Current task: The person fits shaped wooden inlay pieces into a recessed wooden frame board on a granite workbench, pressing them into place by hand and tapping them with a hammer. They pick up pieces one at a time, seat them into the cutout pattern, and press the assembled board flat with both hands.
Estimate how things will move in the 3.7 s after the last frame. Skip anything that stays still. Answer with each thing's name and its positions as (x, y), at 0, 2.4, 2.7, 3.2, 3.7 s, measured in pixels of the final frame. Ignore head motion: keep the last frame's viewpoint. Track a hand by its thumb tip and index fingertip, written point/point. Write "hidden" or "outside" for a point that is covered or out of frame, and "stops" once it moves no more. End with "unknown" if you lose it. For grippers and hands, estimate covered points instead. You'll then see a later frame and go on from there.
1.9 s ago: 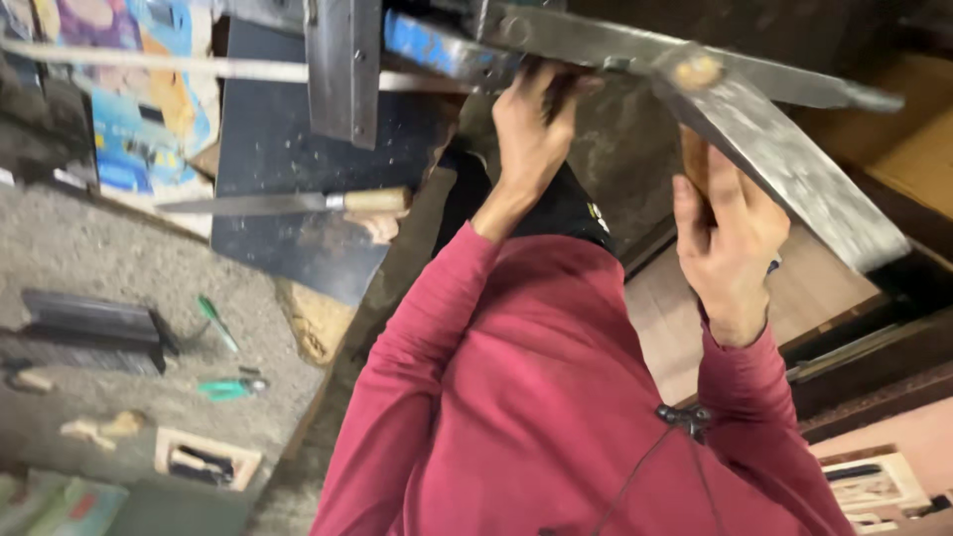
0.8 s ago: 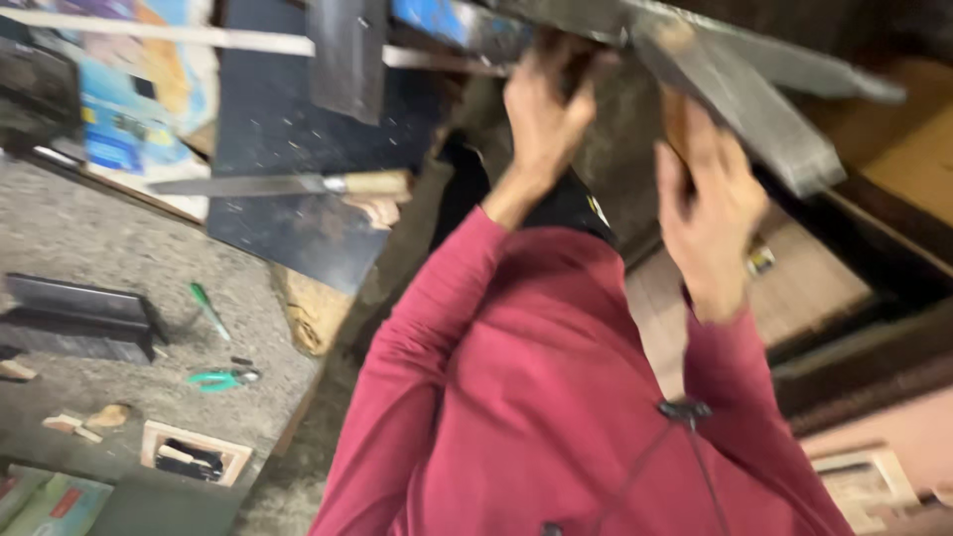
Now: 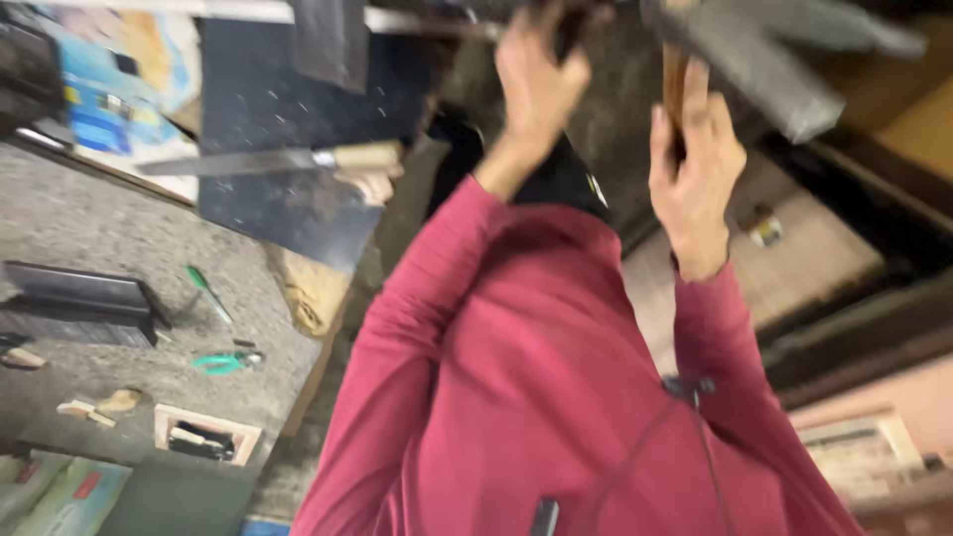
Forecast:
wooden-handled hammer: (679, 71) (321, 206) stops
bent dark steel strip: (567, 30) hidden (43, 197) (223, 441) (247, 427)
steel lever of the bending machine: (812, 21) outside (514, 59) hidden hidden
left hand: (591, 20)/(582, 0) outside (71, 206)/(19, 190) (204, 444)/(202, 441) (256, 435)/(252, 428)
right hand: (666, 114)/(705, 69) (880, 51)/(931, 23) (679, 11)/outside (256, 434)/(224, 444) (254, 429)/(247, 436)

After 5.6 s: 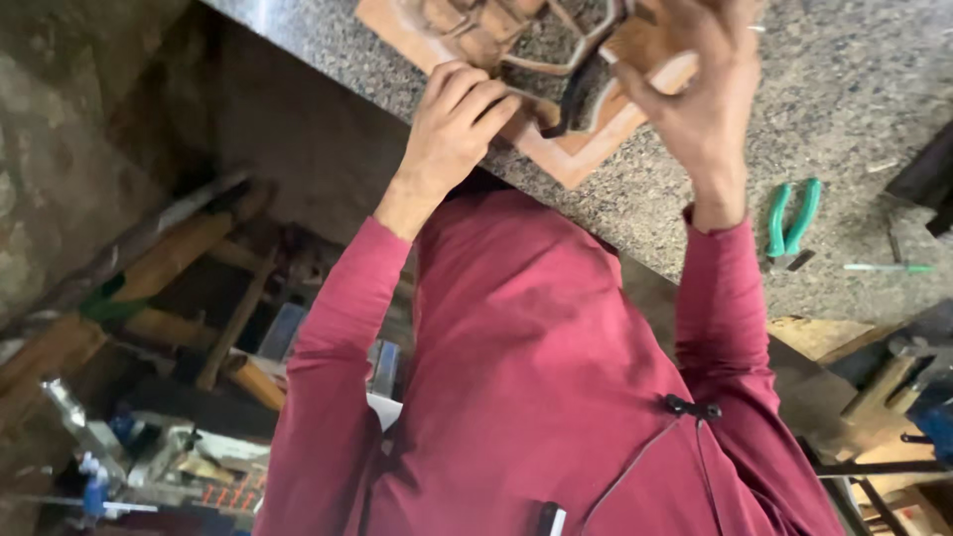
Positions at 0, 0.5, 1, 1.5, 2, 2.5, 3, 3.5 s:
bent dark steel strip: (573, 98) (588, 109) (590, 122) (574, 144) (593, 113) (603, 129) (614, 118) hidden
wooden frame board with cutouts: (543, 52) (545, 64) (545, 64) (545, 64) (545, 64) (545, 64) (545, 64) (554, 72)
shaped wooden inlay piece: (649, 39) (648, 50) (646, 59) (645, 67) (784, 104) (800, 105) stops
left hand: (500, 125)/(515, 98) (514, 128)/(528, 102) (506, 147)/(519, 127) (485, 154)/(505, 138) (506, 151)/(529, 128) (535, 135)/(552, 111) (548, 114)/(570, 90) (544, 116)/(565, 94)

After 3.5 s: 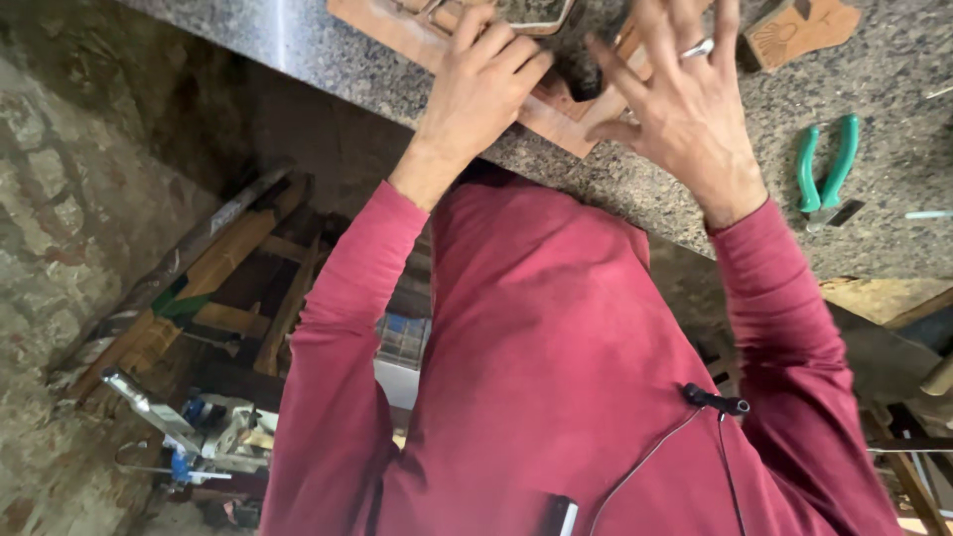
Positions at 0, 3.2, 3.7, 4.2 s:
wooden frame board with cutouts: (548, 27) hidden (412, 88) (517, 3)

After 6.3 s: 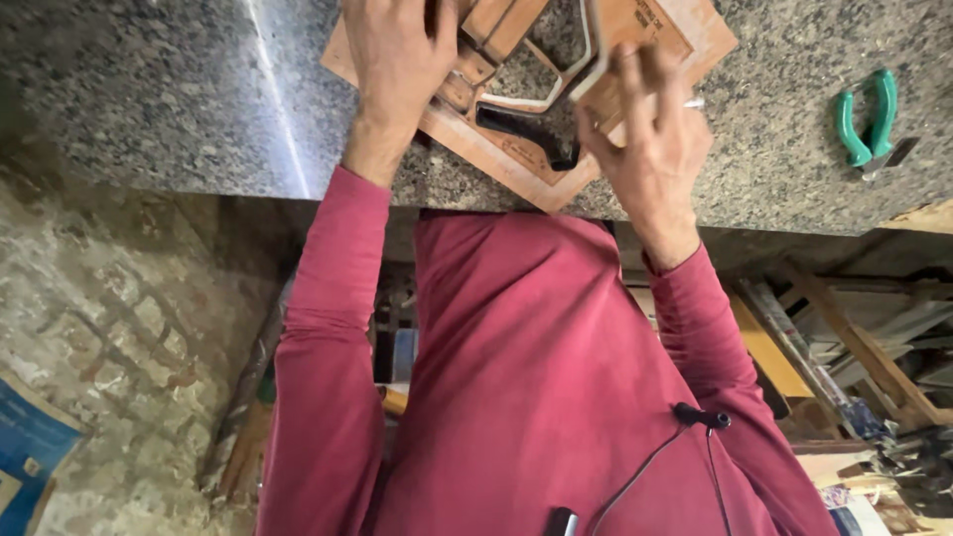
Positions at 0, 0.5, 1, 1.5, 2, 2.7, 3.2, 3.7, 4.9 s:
bent dark steel strip: (539, 140) (539, 140) (539, 140) (542, 164) (559, 171) (560, 166) (560, 166) (555, 169) (563, 186)
wooden frame board with cutouts: (524, 57) (525, 65) (542, 67) (547, 72) (543, 83) (546, 89) (540, 86) (546, 83) (544, 98)
shaped wooden inlay piece: (614, 63) (618, 63) (613, 67) (600, 97) (587, 107) (598, 104) (590, 103) (590, 94) (590, 107)
right hand: (590, 107)/(638, 41) (593, 113)/(642, 39) (593, 117)/(630, 51) (565, 159)/(668, 97) (574, 160)/(664, 84) (553, 155)/(661, 86) (550, 144)/(668, 84) (546, 146)/(659, 81) (545, 157)/(653, 85)

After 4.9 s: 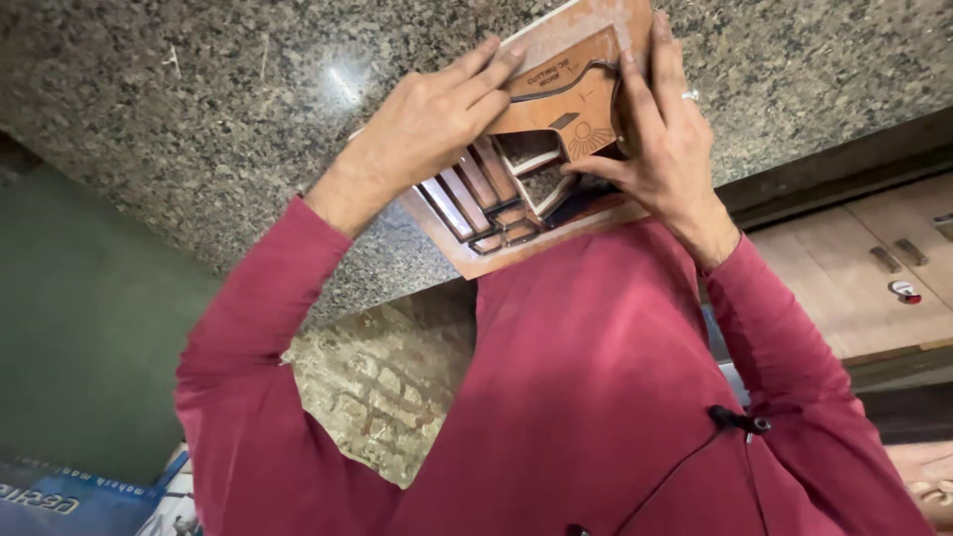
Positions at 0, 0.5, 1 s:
shaped wooden inlay piece: (573, 113) (586, 101) (592, 108)
left hand: (480, 104)/(498, 84) (509, 119)/(521, 77) (507, 123)/(520, 84)
right hand: (570, 170)/(632, 50) (589, 150)/(645, 38) (586, 154)/(634, 100)

